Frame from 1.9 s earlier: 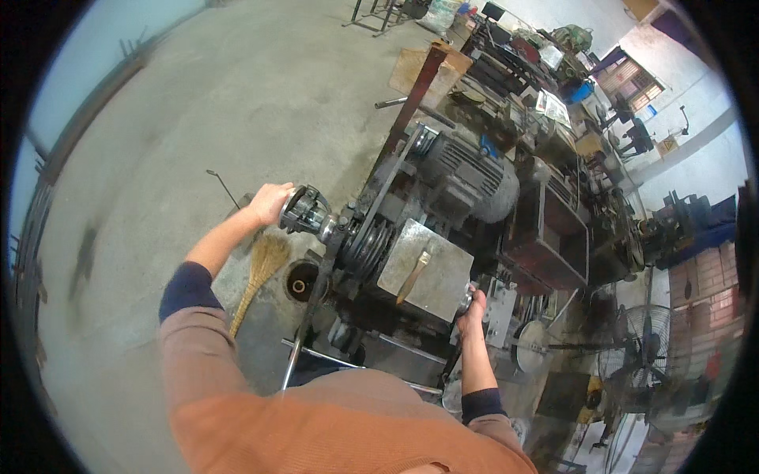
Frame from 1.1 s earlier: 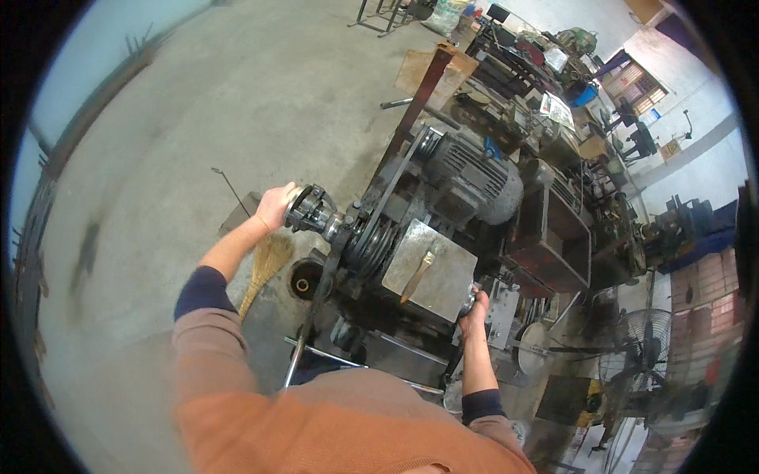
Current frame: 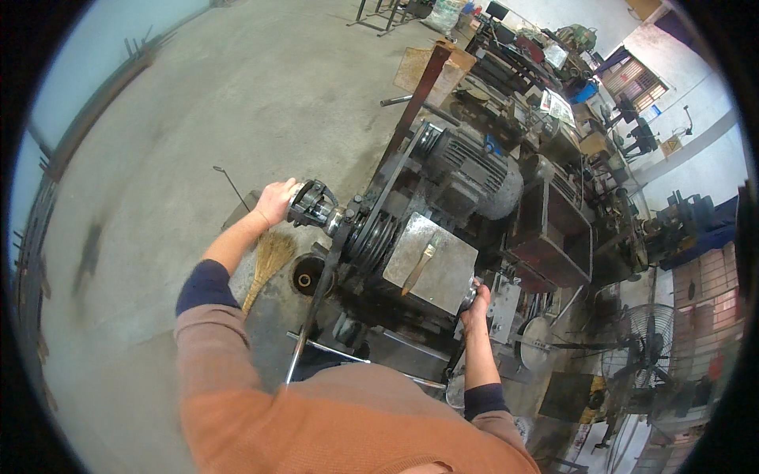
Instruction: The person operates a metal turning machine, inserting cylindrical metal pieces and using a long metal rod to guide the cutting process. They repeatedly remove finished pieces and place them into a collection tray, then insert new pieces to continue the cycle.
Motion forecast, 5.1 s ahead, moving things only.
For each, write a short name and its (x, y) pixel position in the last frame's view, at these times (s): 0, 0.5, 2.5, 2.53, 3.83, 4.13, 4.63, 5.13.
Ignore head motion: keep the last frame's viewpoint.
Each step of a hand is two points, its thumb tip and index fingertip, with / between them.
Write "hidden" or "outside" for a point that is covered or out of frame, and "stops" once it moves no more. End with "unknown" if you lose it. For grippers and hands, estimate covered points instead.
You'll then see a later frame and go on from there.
long curved metal lever: (304, 332) (304, 332) (304, 332) (304, 332) (304, 332) (304, 332) (286, 362) (288, 334)
left hand: (294, 201)/(300, 190) (289, 209)/(296, 198) (287, 209)/(295, 199) (286, 209)/(295, 199) (268, 192)/(280, 169) (233, 245)/(235, 235) (261, 363)/(258, 359) (262, 367)/(255, 362)

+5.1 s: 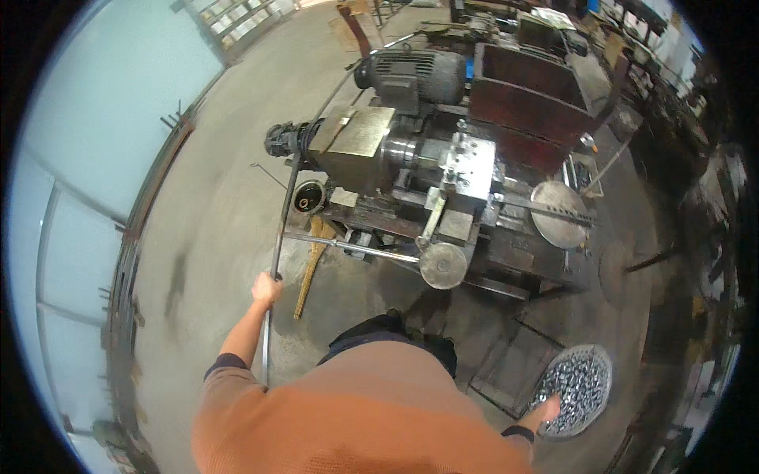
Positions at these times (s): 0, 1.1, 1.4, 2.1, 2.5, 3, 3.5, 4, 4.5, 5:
long curved metal lever: (280, 237) (263, 245) (287, 246) (288, 244) (275, 243) (255, 234) (257, 235) (266, 248) (265, 225) (246, 237)
small shiny metal cylinder: (554, 399) (454, 104) (422, 146) (422, 152) (430, 156) (436, 156) (426, 157) (424, 158) (418, 150) (418, 150)
left hand: (274, 282)/(271, 280) (250, 318)/(246, 315) (292, 336)/(286, 333) (291, 326)/(294, 320) (261, 308)/(259, 306) (225, 284)/(224, 283) (231, 291)/(231, 287) (251, 304)/(251, 302) (250, 273)/(250, 265) (360, 243)/(365, 241)
right hand: (558, 397)/(555, 401) (515, 134)/(474, 109) (433, 160)/(424, 153) (426, 165)/(427, 163) (437, 152)/(435, 157) (446, 167)/(445, 169) (434, 172)/(429, 168) (432, 174)/(428, 168) (441, 179)/(435, 161) (453, 400)/(457, 394)

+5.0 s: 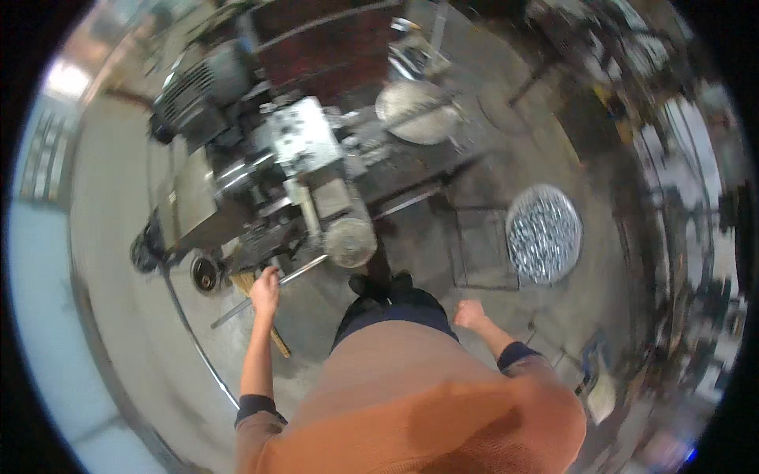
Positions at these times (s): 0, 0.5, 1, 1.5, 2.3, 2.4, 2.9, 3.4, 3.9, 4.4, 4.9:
short chrome lever with small disc: (285, 278) (253, 267) (246, 282) (267, 291) (268, 268) (269, 274) (272, 269) (274, 266) (267, 259) stops
left hand: (273, 274)/(275, 267) (238, 270)/(245, 271) (232, 279)/(240, 282) (247, 285)/(254, 287) (252, 265)/(254, 268) (253, 268)/(254, 271) (257, 265)/(256, 265) (248, 259)/(247, 258) (338, 318)/(336, 318) (390, 299)/(388, 298) (354, 320)/(352, 318)
right hand: (455, 318)/(454, 310) (405, 396)/(404, 392) (397, 399)/(398, 398) (397, 375)/(397, 372) (430, 309)/(433, 308) (430, 304)/(431, 305) (456, 226)/(456, 227) (484, 83)/(476, 64) (475, 193)/(470, 186) (483, 260)/(489, 262) (460, 260)/(460, 265)

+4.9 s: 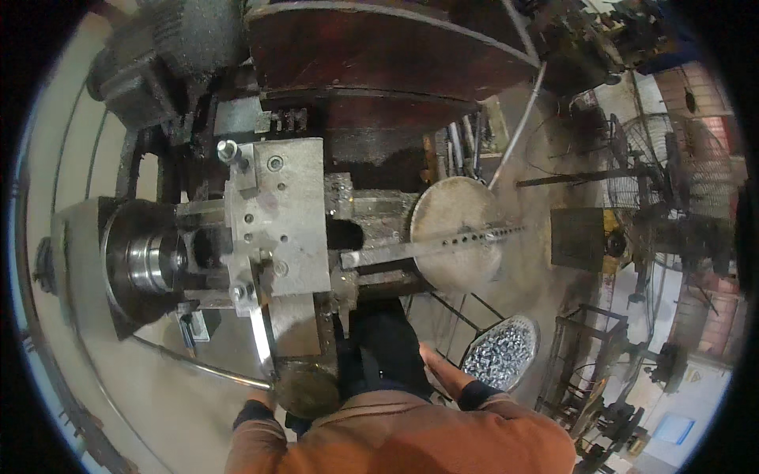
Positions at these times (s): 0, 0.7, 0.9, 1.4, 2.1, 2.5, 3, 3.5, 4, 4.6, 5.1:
short chrome lever with small disc: (208, 367) (208, 367) (207, 367) (188, 334) (198, 310) (198, 310) (191, 343) (194, 348) (194, 347) (193, 358) (193, 358)
chrome lever with large disc: (519, 127) (519, 127) (525, 121) (539, 185) (535, 269) (519, 305) (504, 319) (485, 330) (481, 326) (520, 302) (521, 309)
steel tool slide block: (281, 219) (281, 219) (281, 219) (281, 214) (270, 193) (264, 197) (278, 181) (281, 186) (276, 182) (259, 192) (269, 154)
left hand: (283, 390)/(280, 383) (146, 334)/(159, 324) (146, 324)/(157, 318) (143, 301)/(147, 293) (199, 326)/(193, 319) (186, 321)/(187, 316) (137, 320)/(144, 313) (151, 313)/(148, 309) (150, 312)/(147, 309) (169, 325)/(167, 318) (211, 304)/(203, 305)
right hand: (408, 347)/(405, 349) (521, 186)/(522, 150) (506, 159)/(500, 132) (523, 197)/(529, 179) (536, 279)/(542, 271) (516, 312)/(524, 307) (504, 341)/(509, 340) (479, 362)/(481, 364) (478, 363)/(479, 362) (521, 314)/(529, 303) (521, 318)/(525, 312)

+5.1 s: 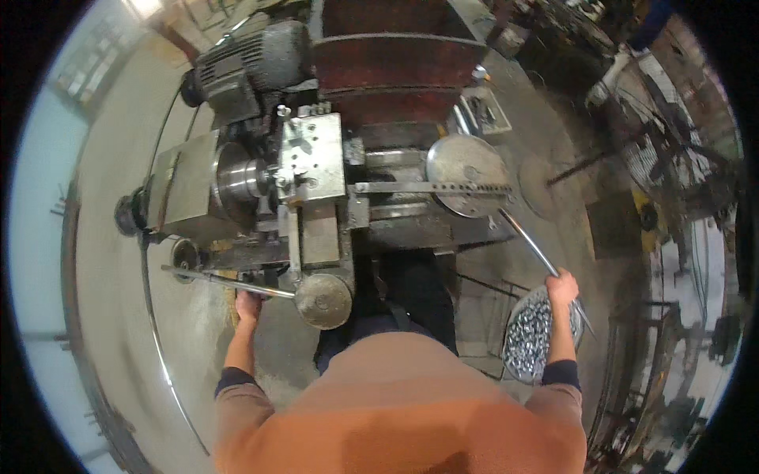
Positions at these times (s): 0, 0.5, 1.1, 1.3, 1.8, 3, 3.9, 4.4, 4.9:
short chrome lever with small disc: (237, 284) (237, 284) (250, 339) (282, 332) stops
chrome lever with large disc: (548, 265) (544, 252) (563, 215) stops
steel tool slide block: (313, 158) (313, 158) (315, 171) stops
left hand: (260, 293)/(252, 294) (194, 288)/(194, 287) (220, 341)/(222, 350) (219, 334)/(219, 333) (287, 122)/(277, 124) (304, 128)/(291, 134) stops
right hand: (552, 277)/(555, 273) (536, 246)/(541, 230) (544, 207)/(546, 202) stops

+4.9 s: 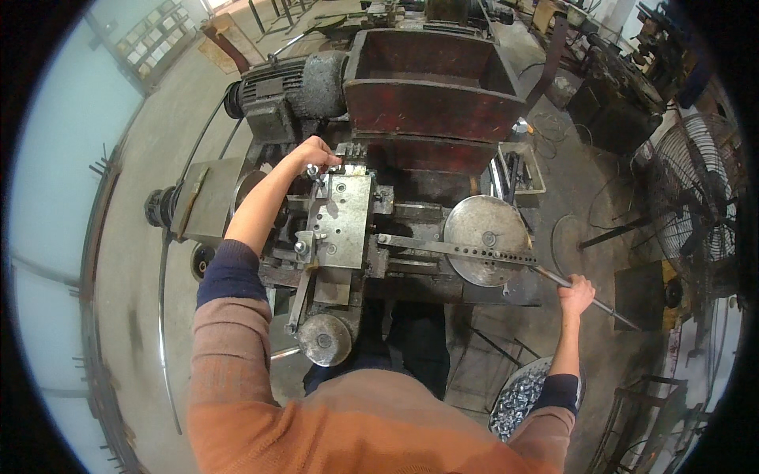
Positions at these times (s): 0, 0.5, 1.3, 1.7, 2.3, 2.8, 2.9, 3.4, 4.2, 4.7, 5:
short chrome lever with small disc: (283, 353) (283, 353) (283, 353) (264, 358) (258, 315) (254, 313) (253, 312) (251, 312) (258, 309) (251, 308) (251, 307)
chrome lever with large disc: (585, 295) (584, 293) (585, 294) (585, 297) (569, 330) (534, 349) (527, 354) (528, 351) (550, 344) (517, 350) (514, 347)
steel tool slide block: (340, 219) (340, 219) (340, 219) (350, 217) (357, 202) (353, 205) (354, 205) (359, 207) (355, 202) (347, 203) (346, 202)
left hand: (339, 163)/(328, 165) (342, 161)/(328, 165) (259, 217)/(264, 205) (219, 364)/(225, 363) (220, 288)/(216, 285) (217, 280)/(216, 276) (216, 280)/(215, 276) (206, 282)/(205, 279) (252, 303)/(253, 292) (218, 277)/(219, 276) (220, 278)/(220, 276)
right hand: (568, 284)/(570, 280) (566, 285)/(570, 278) (566, 285)/(573, 277) (587, 305)/(593, 296) (567, 341)/(575, 339) (527, 379)/(534, 382) (519, 384)/(524, 388) (521, 382)/(528, 380) (548, 362)/(554, 362) (508, 384)/(513, 382) (504, 385)/(509, 384)

